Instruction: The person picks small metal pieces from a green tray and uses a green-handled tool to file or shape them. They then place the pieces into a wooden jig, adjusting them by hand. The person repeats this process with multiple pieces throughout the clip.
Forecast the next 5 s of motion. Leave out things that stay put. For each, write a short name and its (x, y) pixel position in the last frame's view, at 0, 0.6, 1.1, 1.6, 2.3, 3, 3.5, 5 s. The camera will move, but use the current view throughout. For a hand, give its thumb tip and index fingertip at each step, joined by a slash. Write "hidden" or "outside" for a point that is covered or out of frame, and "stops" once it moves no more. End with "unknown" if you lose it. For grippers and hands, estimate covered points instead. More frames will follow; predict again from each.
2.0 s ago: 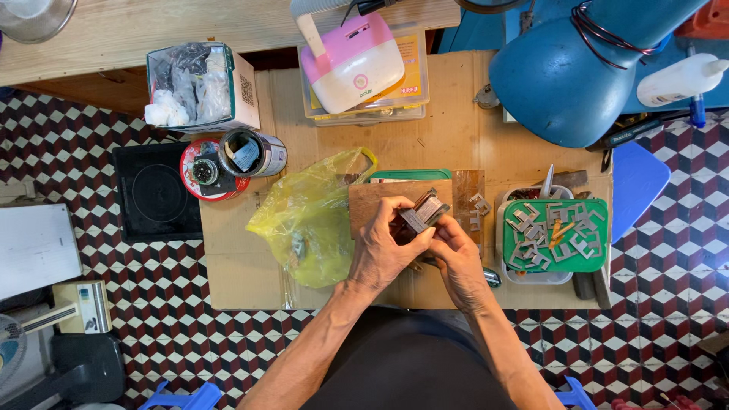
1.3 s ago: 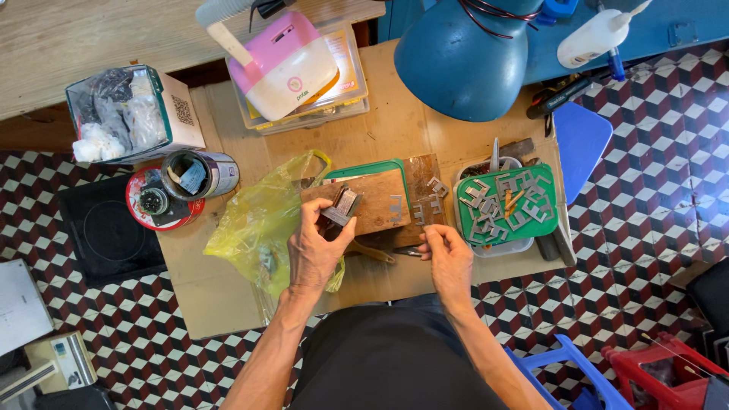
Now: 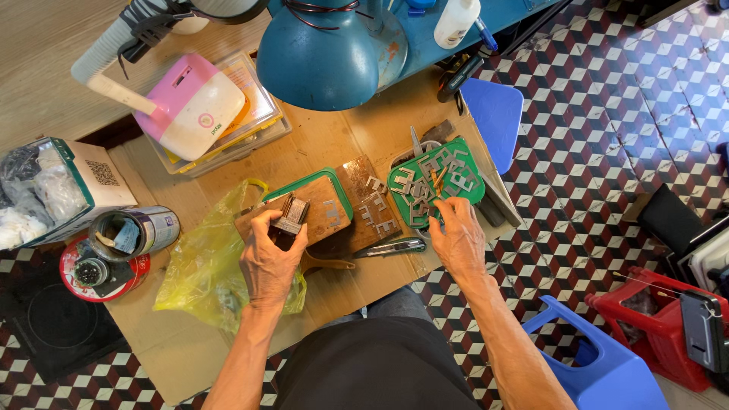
small transformer with laminated core: (289, 220) (288, 220) (286, 220) (282, 220) (274, 215) (272, 223) (264, 220) (264, 220)
green-handled utility knife: (393, 247) (393, 247) (393, 247) (393, 247) (393, 247) (393, 247) (393, 247) (420, 286)
small E-shaped metal lamination: hidden (444, 196) (407, 214) (394, 199) (322, 149) (341, 172) (398, 217) (309, 206)
left hand: (305, 229)/(276, 216) (303, 229)/(272, 216) (302, 231)/(272, 216) (299, 231)/(268, 216) (288, 225)/(260, 212) (290, 235)/(246, 208) (289, 255)/(238, 232) (316, 218)/(312, 191)
right hand: (431, 220)/(437, 202) (442, 200)/(449, 193) (405, 224)/(413, 226) (397, 211)/(401, 210) (326, 160)/(334, 164) (343, 183)/(350, 184) (400, 230)/(406, 230) (413, 294)/(413, 276)

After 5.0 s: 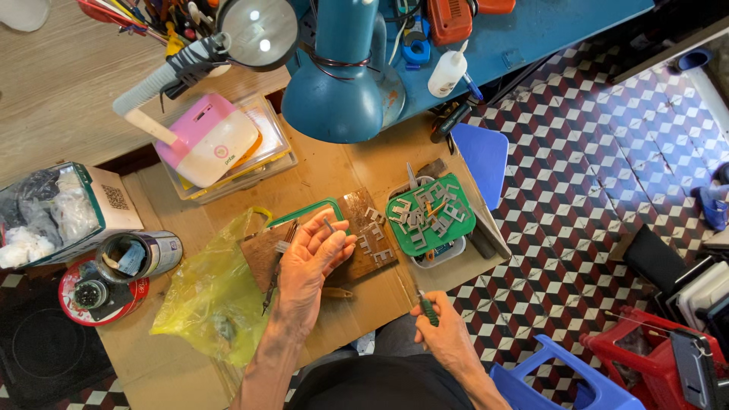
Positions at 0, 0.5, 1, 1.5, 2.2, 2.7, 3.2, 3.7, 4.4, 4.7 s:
green-handled utility knife: (427, 307) (390, 244) (376, 207) (375, 202) (376, 203) (377, 205) (384, 210) stops
small E-shaped metal lamination: (328, 227) (349, 189) (343, 163) (344, 161) (345, 160) (346, 160) stops
left hand: (335, 237)/(330, 213) (340, 193)/(332, 174) (341, 170)/(339, 155) (331, 161)/(338, 150) (329, 156)/(338, 147) (331, 156)/(337, 143) (338, 162)/(337, 144) stops
right hand: (420, 316)/(420, 299) (379, 203)/(363, 187) (359, 161)/(335, 150) (353, 152)/(330, 154) (358, 152)/(332, 160) (362, 156)/(335, 158) (364, 160)/(340, 147) (364, 162)/(341, 151) stops

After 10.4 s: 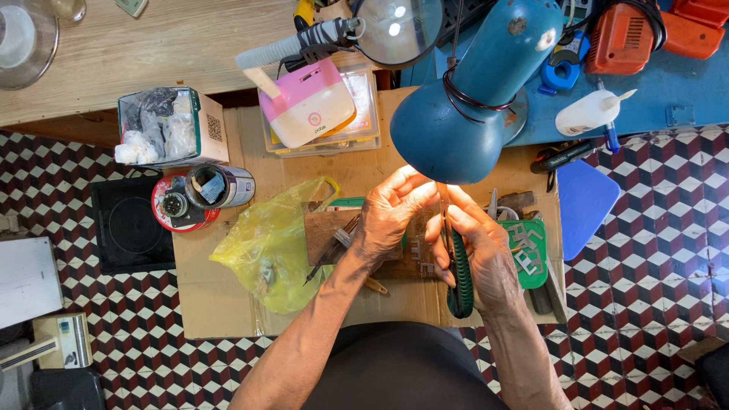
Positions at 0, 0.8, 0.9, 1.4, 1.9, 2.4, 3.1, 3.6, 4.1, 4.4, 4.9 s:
green-handled utility knife: (458, 262) (449, 263) (450, 264) (454, 265) (448, 265) (453, 268) (449, 272) (450, 275) (457, 278) stops
small E-shaped metal lamination: (440, 190) (435, 193) (437, 191) (437, 188) (436, 187) (437, 192) (433, 204) (436, 207) stops
left hand: (430, 189)/(435, 165) (427, 193)/(429, 168) (428, 195)/(430, 169) (432, 196)/(434, 174) (432, 197)/(435, 179) (423, 197)/(435, 186) (425, 194)/(433, 187) (427, 196)/(436, 189) stops
right hand: (460, 211)/(442, 179) (438, 219)/(437, 184) (443, 220)/(440, 183) (454, 217)/(442, 186) (446, 220)/(440, 189) (451, 223)/(440, 193) (445, 231)/(434, 203) (446, 232)/(441, 207) (456, 233)/(442, 206) (444, 233)/(440, 205) (455, 233)/(442, 208)

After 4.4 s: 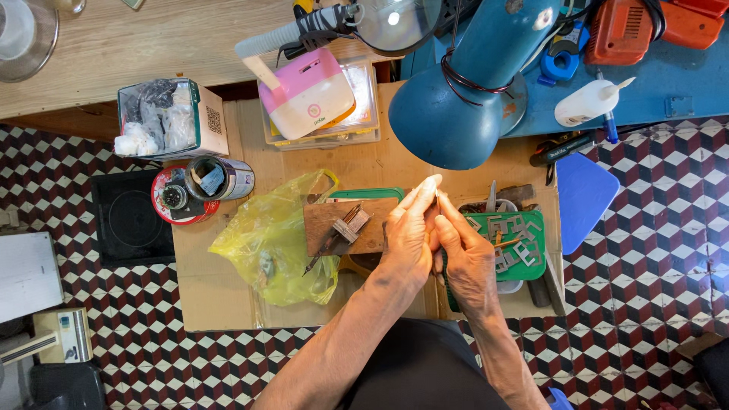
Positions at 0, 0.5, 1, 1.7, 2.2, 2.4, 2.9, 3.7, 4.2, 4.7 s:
green-handled utility knife: (447, 268) (452, 266) (454, 266) (457, 266) (464, 268) (466, 269) (463, 268) (464, 265) stops
small E-shaped metal lamination: (438, 194) (439, 194) (439, 190) (440, 185) (441, 189) (439, 188) stops
left hand: (428, 186)/(437, 179) (429, 187)/(439, 181) (425, 187)/(435, 180) (429, 190)/(439, 178) (429, 197)/(429, 172) (429, 199)/(428, 168) (430, 194)/(429, 161) (429, 194)/(428, 162) (428, 194)/(430, 168) (433, 192)/(445, 182)
right hand: (441, 221)/(437, 194) (452, 220)/(440, 196) (435, 223)/(440, 193) (462, 216)/(446, 191) (467, 209)/(441, 186) (466, 211)/(440, 189) (459, 208)/(437, 185) (457, 208)/(437, 185) (454, 208)/(436, 183) (456, 201)/(435, 179)

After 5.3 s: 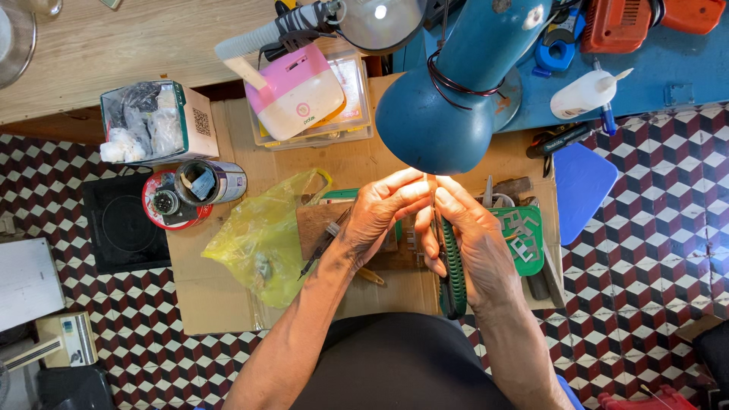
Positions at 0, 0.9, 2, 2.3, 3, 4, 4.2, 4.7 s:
small E-shaped metal lamination: (431, 182) (428, 181) (422, 172) (419, 172) (426, 175) (433, 187) (431, 185) (422, 187)
left hand: (420, 186)/(434, 173) (419, 184)/(432, 169) (419, 188)/(427, 164) (420, 191)/(416, 150) (427, 196)/(419, 157) (418, 177)/(429, 164) (411, 173)/(427, 162) (405, 173)/(428, 176)
right hand: (446, 194)/(424, 172) (442, 194)/(421, 173) (441, 198)/(424, 169) (439, 204)/(423, 177) (458, 206)/(438, 181) (441, 220)/(437, 185) (439, 219)/(433, 186) (432, 221)/(426, 193)

